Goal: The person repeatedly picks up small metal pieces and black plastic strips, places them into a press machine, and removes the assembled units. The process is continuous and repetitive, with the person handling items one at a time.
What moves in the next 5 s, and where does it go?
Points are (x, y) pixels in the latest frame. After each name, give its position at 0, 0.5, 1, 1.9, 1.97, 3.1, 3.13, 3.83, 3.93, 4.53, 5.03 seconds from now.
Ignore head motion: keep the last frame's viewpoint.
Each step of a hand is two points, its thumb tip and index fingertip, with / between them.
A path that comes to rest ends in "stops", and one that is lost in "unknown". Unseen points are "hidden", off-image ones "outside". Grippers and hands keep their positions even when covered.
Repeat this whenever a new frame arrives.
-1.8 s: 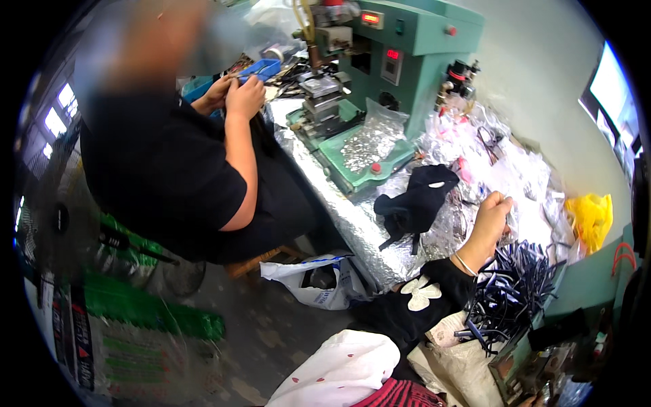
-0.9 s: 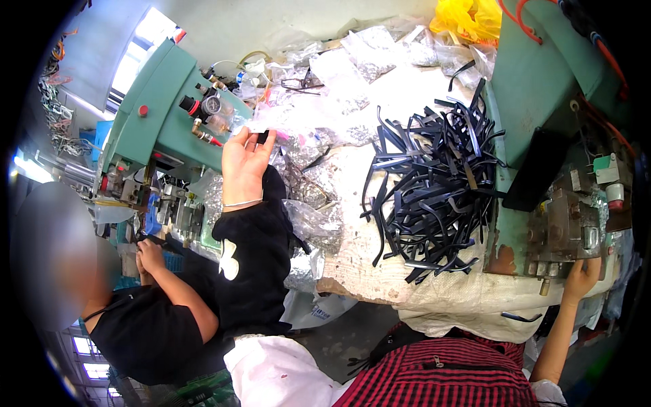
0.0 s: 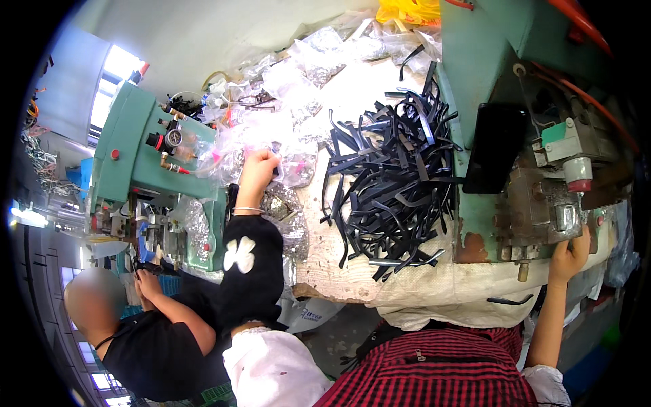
clear plastic bag with pink contents: (280, 163) (302, 173) (282, 154) hidden hidden hidden hidden hidden hidden hidden hidden
black plastic strip: hidden hidden hidden (291, 178) (314, 192) (539, 242) (540, 239) (526, 244) (526, 244) hidden hidden
black plastic strip: hidden hidden hidden hidden hidden hidden hidden (335, 154) (331, 155) (500, 231) (564, 273)
left hand: (277, 157)/(277, 162) (303, 193)/(288, 176) (289, 163)/(276, 164) (300, 195)/(298, 194) (350, 220)/(351, 217) (550, 255)/(550, 263) (540, 270)/(540, 274) (332, 165)/(329, 163) (323, 173)/(319, 170) (512, 226)/(487, 162) (556, 248)/(567, 249)
right hand: (568, 233)/(572, 224) (562, 233)/(564, 223) (561, 230)/(562, 227) (583, 236)/(588, 225) (585, 247)/(593, 233) (566, 194)/(567, 185) (570, 193)/(571, 185) (583, 227)/(585, 221) (587, 241)/(589, 233) (562, 202)/(569, 171) (575, 208)/(580, 202)

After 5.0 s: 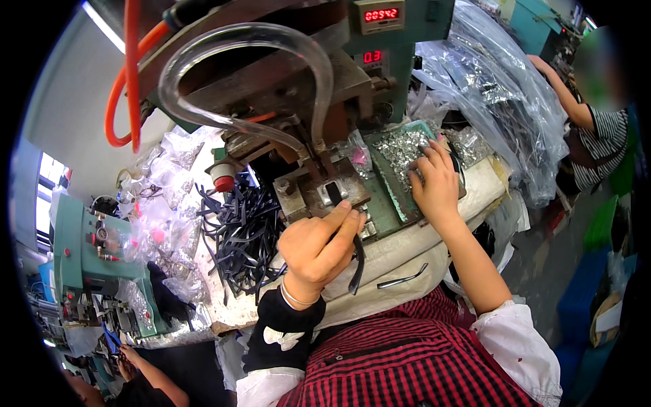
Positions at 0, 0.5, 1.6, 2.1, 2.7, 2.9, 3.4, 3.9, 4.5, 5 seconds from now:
black plastic strip: hidden hidden (219, 250) (282, 272) (350, 233) (347, 234) (347, 234) (347, 234) hidden hidden
translucent plastic strip: hidden hidden hidden hidden hidden hidden hidden hidden (311, 271) (343, 231)
left hand: (354, 218)/(355, 215) (319, 248)/(317, 237) (227, 241)/(247, 244) (306, 233)/(303, 232) (364, 237)/(363, 229) (314, 292)/(310, 282) (245, 235)/(242, 233) (246, 222)/(245, 221) (332, 245)/(325, 240) (364, 236)/(360, 235)
right hand: (416, 170)/(418, 161) (430, 155)/(429, 149) (342, 179)/(347, 144) (382, 188)/(381, 160) (412, 162)/(419, 155) (411, 165)/(417, 162) (420, 162)/(418, 156) (345, 177)/(341, 162) (371, 179)/(368, 154) (416, 156)/(422, 154)

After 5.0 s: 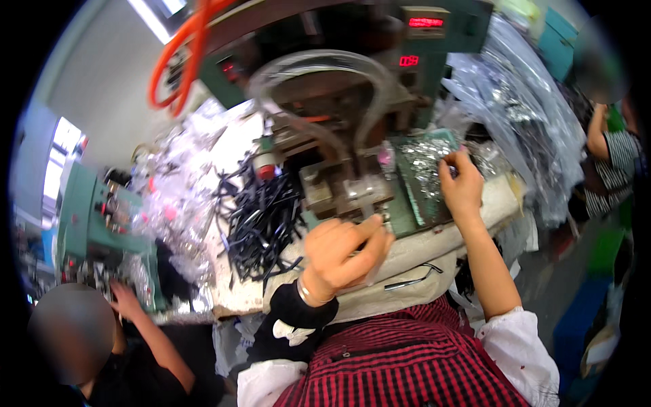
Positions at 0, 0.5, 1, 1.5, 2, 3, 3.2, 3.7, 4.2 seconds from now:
black plastic strip: hidden hidden (257, 276) (232, 221) (373, 228) (375, 229) (375, 229) (375, 229) hidden
black plastic strip: hidden hidden hidden hidden hidden (306, 240) (283, 236) (247, 228) (351, 231)
left hand: (387, 234)/(385, 233) (229, 278)/(227, 274) (264, 274)/(258, 267) (231, 207)/(239, 197) (378, 240)/(378, 231) (291, 247)/(287, 240) (284, 235)/(283, 227) (260, 220)/(269, 219) (365, 247)/(359, 242)
right hand: (442, 164)/(448, 162) (449, 164)/(445, 156) (452, 184)/(456, 179) (369, 178)/(380, 153) (433, 176)/(439, 165) (424, 164)/(423, 157) (454, 181)/(454, 175) (371, 176)/(378, 151) (372, 197)/(377, 156)

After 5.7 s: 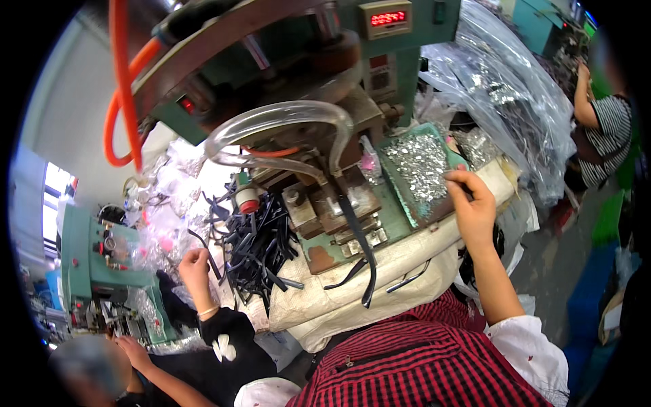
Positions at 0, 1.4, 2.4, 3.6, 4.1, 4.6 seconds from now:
black plastic strip: (206, 251) (366, 238) (354, 244) hidden hidden hidden
black plastic strip: hidden hidden (218, 247) (363, 241) stops
left hand: (206, 251)/(206, 253) (363, 265)/(358, 259) (220, 230)/(227, 220) (378, 238)/(370, 235) (247, 273)/(238, 278) (266, 293)/(259, 292)
right hand: (449, 185)/(447, 177) (424, 165)/(427, 161) (370, 187)/(365, 170) (446, 189)/(451, 173) (418, 164)/(418, 158) (417, 187)/(415, 177)

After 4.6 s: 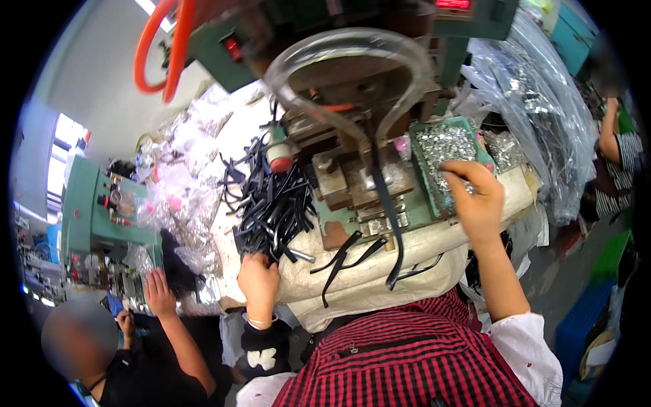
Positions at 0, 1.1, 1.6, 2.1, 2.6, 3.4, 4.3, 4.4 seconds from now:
black plastic strip: (254, 249) (253, 196) (375, 214) (405, 214) (404, 218) (404, 218) hidden hidden
black plastic strip: hidden hidden hidden hidden (240, 248) (223, 245) (387, 220) (387, 217)
left hand: (271, 265)/(264, 264) (249, 178)/(253, 168) (374, 226)/(383, 216) (399, 223)/(398, 223) (233, 250)/(230, 252) (234, 259)/(236, 253) (396, 224)/(396, 221) (396, 223)/(396, 220)
right hand: (446, 176)/(446, 166) (375, 171)/(379, 150) (428, 164)/(431, 142) (464, 146)/(465, 143) (458, 147)/(456, 139) (393, 160)/(401, 132) (451, 159)/(458, 156) (452, 156)/(458, 153)

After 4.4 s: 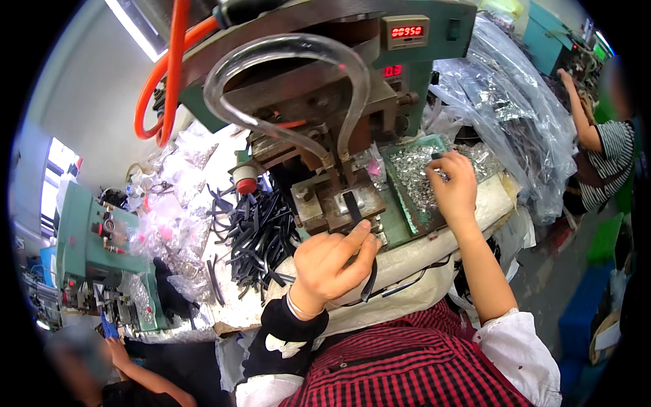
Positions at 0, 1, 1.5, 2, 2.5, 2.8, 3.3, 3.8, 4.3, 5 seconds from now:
black plastic strip: hidden (256, 249) (248, 235) (358, 245) (359, 239) (368, 242) (368, 242) (368, 242) hidden hidden
black plastic strip: hidden hidden hidden hidden hidden hidden (203, 233) (237, 242) (329, 244) (244, 182)
left hand: (374, 242)/(373, 239) (259, 255)/(252, 261) (261, 235)/(260, 233) (362, 262)/(361, 254) (375, 254)/(374, 245) (199, 235)/(199, 229) (204, 241)/(199, 231) (252, 235)/(251, 231) (338, 257)/(330, 248) (261, 173)/(258, 163)
right hand: (429, 174)/(434, 170) (442, 184)/(442, 177) (361, 187)/(364, 171) (372, 206)/(372, 175) (432, 174)/(434, 168) (443, 180)/(444, 173) (457, 193)/(457, 187) (360, 191)/(366, 170) (397, 165)/(398, 144) (446, 165)/(440, 162)

